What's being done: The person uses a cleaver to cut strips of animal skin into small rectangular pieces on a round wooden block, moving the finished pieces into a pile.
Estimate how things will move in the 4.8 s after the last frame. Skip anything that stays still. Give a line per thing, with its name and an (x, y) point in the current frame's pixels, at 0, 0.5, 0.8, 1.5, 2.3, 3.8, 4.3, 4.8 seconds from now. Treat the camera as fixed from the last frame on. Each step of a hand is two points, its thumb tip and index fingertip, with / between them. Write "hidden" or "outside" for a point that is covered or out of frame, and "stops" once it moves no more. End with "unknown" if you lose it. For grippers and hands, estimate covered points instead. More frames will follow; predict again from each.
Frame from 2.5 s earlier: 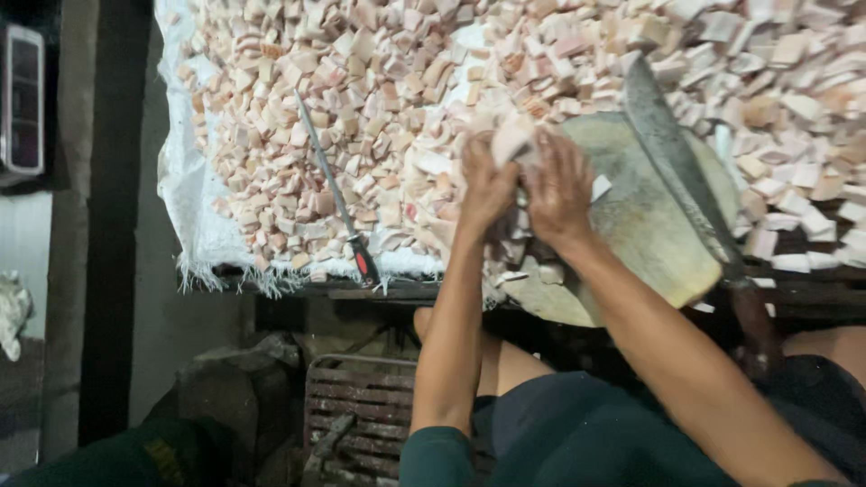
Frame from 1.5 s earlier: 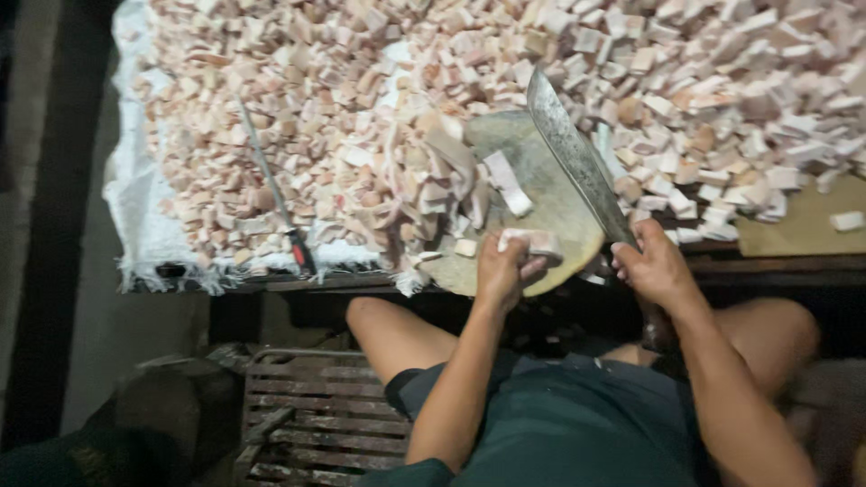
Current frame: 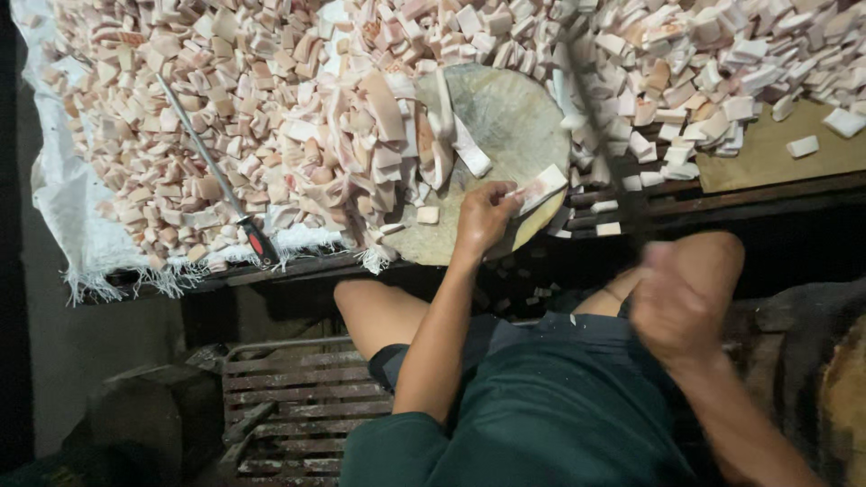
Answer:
large steel cleaver: (616, 169) (625, 153) (632, 140) (554, 207) (649, 184) (544, 224) (545, 208) (542, 211)
flat white skin strip: (468, 146) (468, 146) (468, 146) (468, 146) (450, 134) (506, 224) (501, 217) (493, 223)
left hand: (519, 198)/(511, 189) (528, 189)/(518, 183) (529, 186)/(519, 184) (487, 182)/(475, 176) (466, 163)/(466, 161) (500, 242)/(490, 223) (505, 236)/(492, 219) (474, 222)/(466, 200)
right hand: (647, 279)/(646, 255) (632, 274)/(638, 243) (657, 272)/(668, 232) (618, 283)/(608, 249) (667, 255)/(675, 222) (611, 298)/(597, 257) (616, 297)/(606, 251) (606, 302)/(599, 261)

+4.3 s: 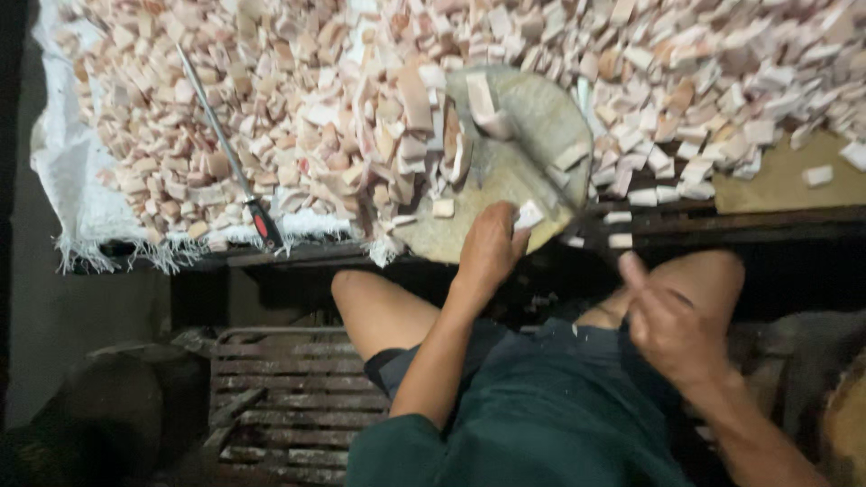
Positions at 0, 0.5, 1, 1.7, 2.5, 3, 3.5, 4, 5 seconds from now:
large steel cleaver: (575, 210) (576, 211) (672, 168) (731, 143) hidden hidden (577, 211) (569, 221) (640, 197)
long curved skin strip: (486, 108) (486, 108) (489, 104) (566, 179) (550, 195) (550, 196) (544, 200) (534, 205) hidden
left hand: (526, 236)/(514, 218) (496, 219)/(490, 196) (491, 118)/(488, 107) (565, 202)/(564, 185) (521, 229)/(512, 204) (530, 223)/(519, 218) (537, 219)/(528, 205) (538, 221)/(523, 212) (469, 122)/(457, 103)
right hand: (636, 306)/(631, 259) (627, 311)/(625, 268) (700, 264)/(708, 219) (729, 294)/(732, 281) (659, 293)/(653, 282) (661, 290)/(651, 252) (637, 302)/(628, 254) (628, 304)/(614, 260) (663, 275)/(674, 237)

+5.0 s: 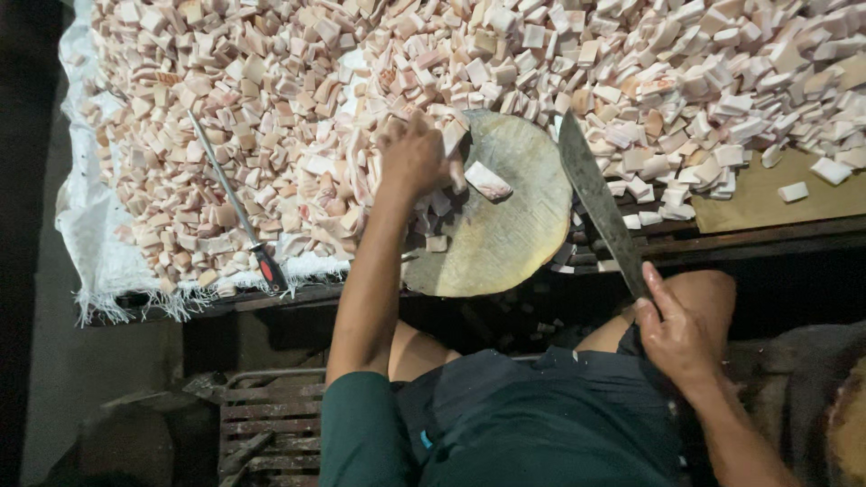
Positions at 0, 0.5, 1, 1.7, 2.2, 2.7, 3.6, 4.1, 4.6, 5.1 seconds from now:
large steel cleaver: (612, 227) (634, 218) (579, 248) (609, 230) (577, 238) (556, 250) (546, 308) (649, 208) (639, 210) hidden
short wide skin strip: (487, 181) (487, 181) (487, 181) (487, 181) (487, 181) (487, 181) (487, 181) (522, 186) (555, 190) (547, 225)
long pale skin strip: hidden (469, 162) (523, 248) (526, 248) (516, 253) (511, 246) (503, 265) hidden hidden hidden
left hand: (446, 165)/(434, 149) (480, 163)/(467, 151) (496, 279)/(493, 240) (479, 282)/(496, 266) (487, 281)/(500, 267) (487, 278)/(498, 264) (383, 226)/(379, 198) (512, 183)/(497, 149) (527, 209)/(535, 198) (525, 253)/(530, 238)
right hand: (640, 301)/(647, 264) (649, 301)/(661, 259) (628, 329)/(625, 284) (661, 338)/(660, 313) (636, 326)/(628, 299) (620, 339)/(604, 294) (631, 375)/(607, 327) (675, 285)/(684, 252) (660, 297)/(672, 259) (660, 304)/(663, 283)

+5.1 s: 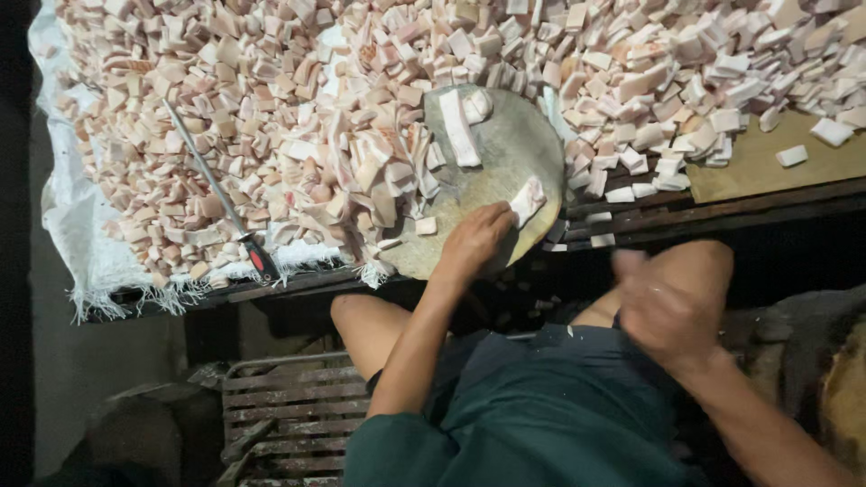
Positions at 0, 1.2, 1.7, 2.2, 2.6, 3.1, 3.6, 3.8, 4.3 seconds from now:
large steel cleaver: hidden (631, 186) (614, 179) (581, 200) (549, 219) (555, 212) (543, 231) (528, 269) (613, 185)
straight pale skin strip: (459, 129) (463, 123) (532, 204) (519, 227) (513, 227) (509, 226) (506, 233) (506, 233) hidden
left hand: (508, 232)/(512, 217) (486, 148)/(452, 126) (510, 238)/(515, 213) (502, 260)/(503, 232) (502, 263)/(505, 247) (505, 253)/(503, 240) (480, 253)/(473, 235) (401, 200)/(361, 179) (376, 175)/(363, 172)
right hand: (645, 275)/(646, 253) (664, 268)/(662, 229) (658, 282)/(667, 247) (644, 293)/(641, 261) (621, 303)/(604, 256) (626, 293)/(614, 260) (618, 321)/(603, 275) (614, 335)/(592, 292) (653, 257)/(651, 221)

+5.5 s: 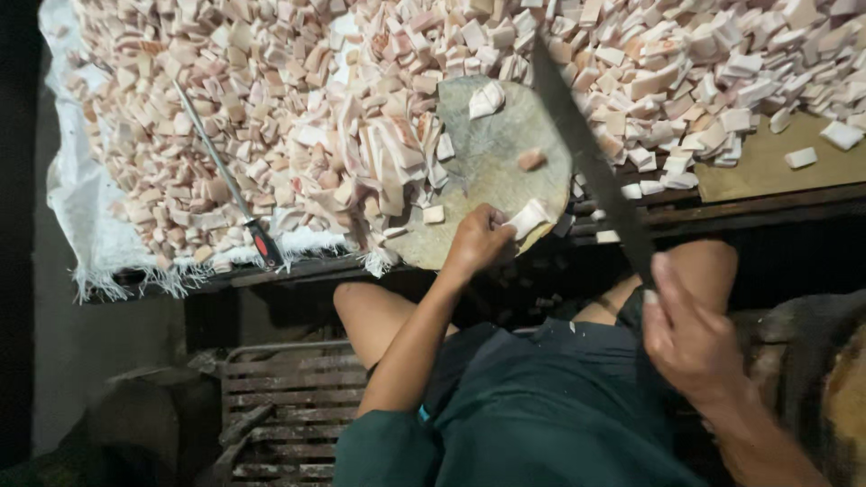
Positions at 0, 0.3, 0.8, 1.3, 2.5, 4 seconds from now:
large steel cleaver: (608, 189) (548, 233) (537, 239) (559, 245) (614, 205) (562, 223)
small white skin strip: (524, 221) (522, 226) (509, 234) hidden hidden hidden
left hand: (509, 229)/(499, 224) (510, 228)/(497, 225) (477, 244)/(454, 226) (412, 180)/(377, 154) (489, 243)/(503, 226) (446, 217)/(429, 201)
right hand: (653, 298)/(656, 294) (614, 308)/(600, 263) (604, 319)/(591, 273) (623, 310)/(613, 277) (647, 287)/(655, 247) (621, 305)/(613, 256)

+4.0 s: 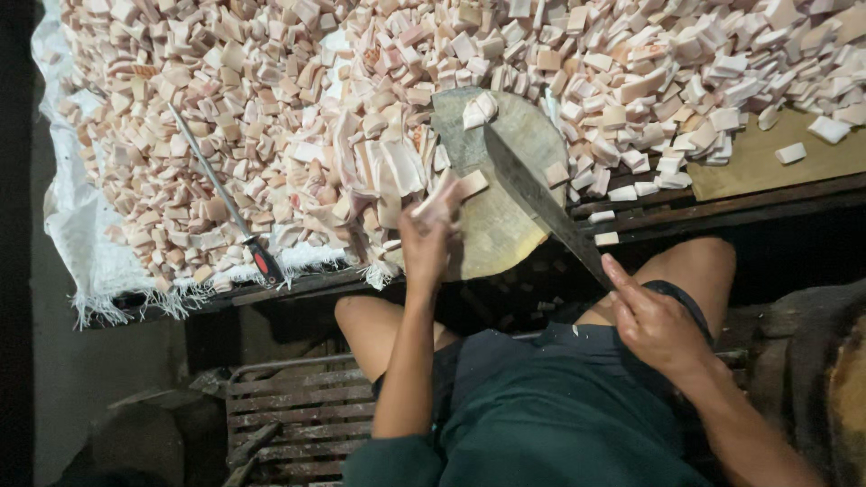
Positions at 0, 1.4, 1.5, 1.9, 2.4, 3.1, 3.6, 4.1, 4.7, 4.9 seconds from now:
large steel cleaver: (558, 223) (612, 185) (587, 204) (573, 219) (550, 261) (672, 168) (622, 180) (605, 177) (537, 242) (553, 226)
narrow pale skin strip: (434, 199) (530, 217) (533, 215) (521, 229) hidden hidden hidden hidden hidden hidden
flat pink skin strip: (461, 189) (431, 202) (431, 202) (431, 202) (432, 209) (528, 229) (526, 224) (523, 225) (513, 242) (507, 242)
left hand: (443, 221)/(425, 205) (521, 237)/(514, 220) (523, 236)/(514, 216) (465, 228)/(447, 204) (430, 216)/(426, 205) (506, 266)/(500, 242) (514, 253)/(506, 238) (518, 250)/(506, 241) (522, 262)/(506, 248) (511, 258)/(496, 238)
right hand: (619, 303)/(609, 255) (650, 299)/(657, 263) (633, 300)/(626, 263) (630, 322)/(620, 277) (625, 343)/(612, 295) (683, 296)/(690, 285) (662, 294)/(665, 286) (647, 297)/(650, 287) (616, 322)/(593, 277) (616, 314)/(609, 269)

